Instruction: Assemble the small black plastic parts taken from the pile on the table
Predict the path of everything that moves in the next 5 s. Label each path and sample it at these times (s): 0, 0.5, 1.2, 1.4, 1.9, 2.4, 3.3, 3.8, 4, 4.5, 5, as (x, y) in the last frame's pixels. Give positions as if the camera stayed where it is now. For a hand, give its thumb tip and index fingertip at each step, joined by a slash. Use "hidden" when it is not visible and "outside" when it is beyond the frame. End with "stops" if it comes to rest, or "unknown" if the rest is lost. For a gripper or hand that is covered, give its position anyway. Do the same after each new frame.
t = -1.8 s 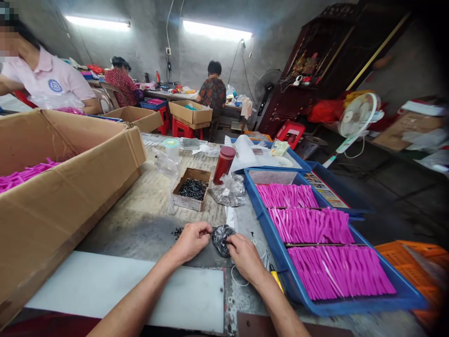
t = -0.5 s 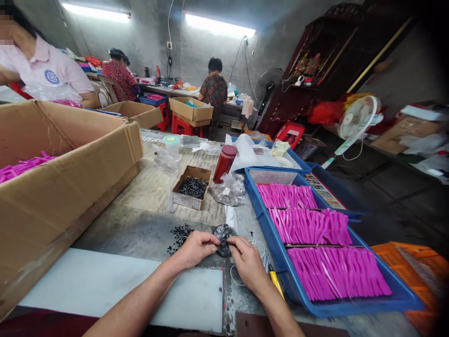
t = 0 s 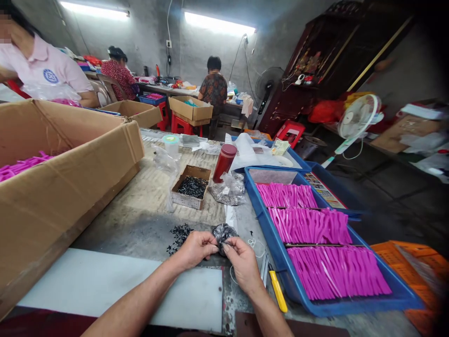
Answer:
right hand: (224, 245)/(224, 246) (223, 246)/(222, 248) (223, 248)/(222, 250) (222, 248)/(222, 251) (223, 247)/(222, 250) (223, 248)/(222, 250) (223, 248)/(222, 251) stops

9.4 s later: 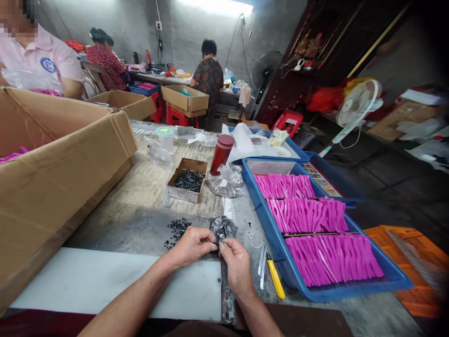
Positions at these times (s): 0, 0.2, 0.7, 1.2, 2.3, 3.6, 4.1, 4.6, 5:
left hand: (215, 246)/(214, 249) (215, 246)/(215, 249) (213, 244)/(215, 248) (213, 245)/(214, 250) (213, 246)/(213, 251) (183, 180)/(184, 183) (183, 235)/(187, 236) (185, 225)/(185, 232) (193, 228)/(193, 224)
right hand: (221, 244)/(220, 248) (221, 244)/(220, 248) (222, 244)/(221, 248) (223, 244)/(221, 248) (222, 244)/(220, 250) (227, 230)/(223, 232) (228, 231)/(223, 234) (227, 234)/(222, 236) (227, 237)/(219, 234)

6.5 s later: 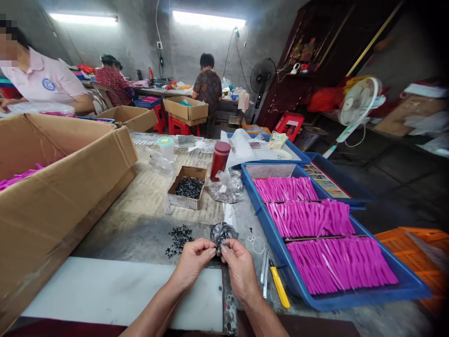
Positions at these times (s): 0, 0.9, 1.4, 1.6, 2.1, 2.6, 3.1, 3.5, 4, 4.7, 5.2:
small black plastic part: (217, 247) (220, 251) (221, 252) (221, 253) (220, 252) (217, 250) (185, 183) hidden hidden hidden hidden
left hand: (218, 249)/(217, 254) (221, 255)/(218, 257) (219, 254)/(220, 257) (219, 255)/(221, 260) (219, 255)/(221, 260) (215, 253)/(216, 257) (184, 186)/(185, 181) (185, 236)/(190, 239) (187, 238)/(188, 243) (191, 237)/(193, 241) (191, 235)/(192, 236)
right hand: (222, 246)/(221, 250) (224, 249)/(223, 252) (225, 250)/(224, 253) (224, 251)/(223, 253) (223, 252)/(221, 255) (220, 252)/(219, 253) (227, 254)/(225, 255) (232, 252)/(231, 250) (231, 253)/(230, 252) (230, 254)/(228, 254) (230, 256)/(228, 256)

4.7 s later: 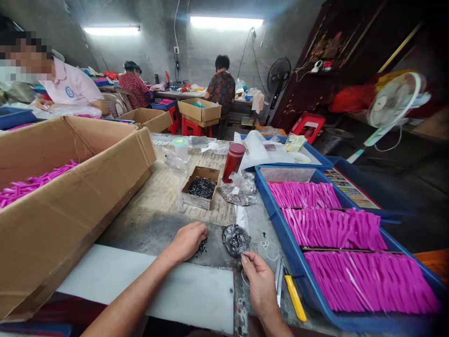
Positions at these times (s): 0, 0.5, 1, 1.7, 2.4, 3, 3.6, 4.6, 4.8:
small black plastic part: hidden (204, 231) (211, 236) (221, 241) (221, 245) (224, 247) (227, 251) stops
left hand: (204, 235)/(205, 240) (204, 233)/(205, 234) (212, 243)/(213, 235) (222, 245)/(220, 246) (223, 248)/(220, 249) (226, 251)/(223, 251) (227, 254)/(226, 257) (226, 258)/(226, 262) (225, 257)/(226, 263)
right hand: (243, 256)/(240, 256) (242, 258)/(240, 258) (242, 258)/(239, 258) (241, 239)/(235, 239) (240, 241)/(236, 243) (241, 244)/(235, 243) (234, 256)/(231, 254) (234, 259)/(232, 259) (234, 259)/(232, 259)

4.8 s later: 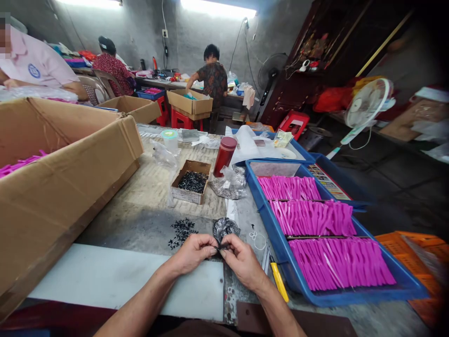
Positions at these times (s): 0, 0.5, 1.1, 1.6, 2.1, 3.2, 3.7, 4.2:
small black plastic part: (218, 247) (218, 247) (218, 248) (218, 250) (219, 250) (211, 237) (187, 179) hidden
left hand: (216, 251)/(217, 255) (216, 252)/(217, 255) (216, 252)/(216, 256) (215, 252)/(217, 257) (215, 253)/(218, 258) (209, 239)/(209, 242) (186, 183)/(188, 182) (196, 232)/(198, 233)
right hand: (224, 251)/(222, 251) (224, 252)/(222, 252) (224, 252)/(223, 252) (223, 253)/(221, 252) (223, 253)/(220, 251) (225, 250)/(221, 238) (230, 247)/(227, 242) (231, 248)/(229, 246)

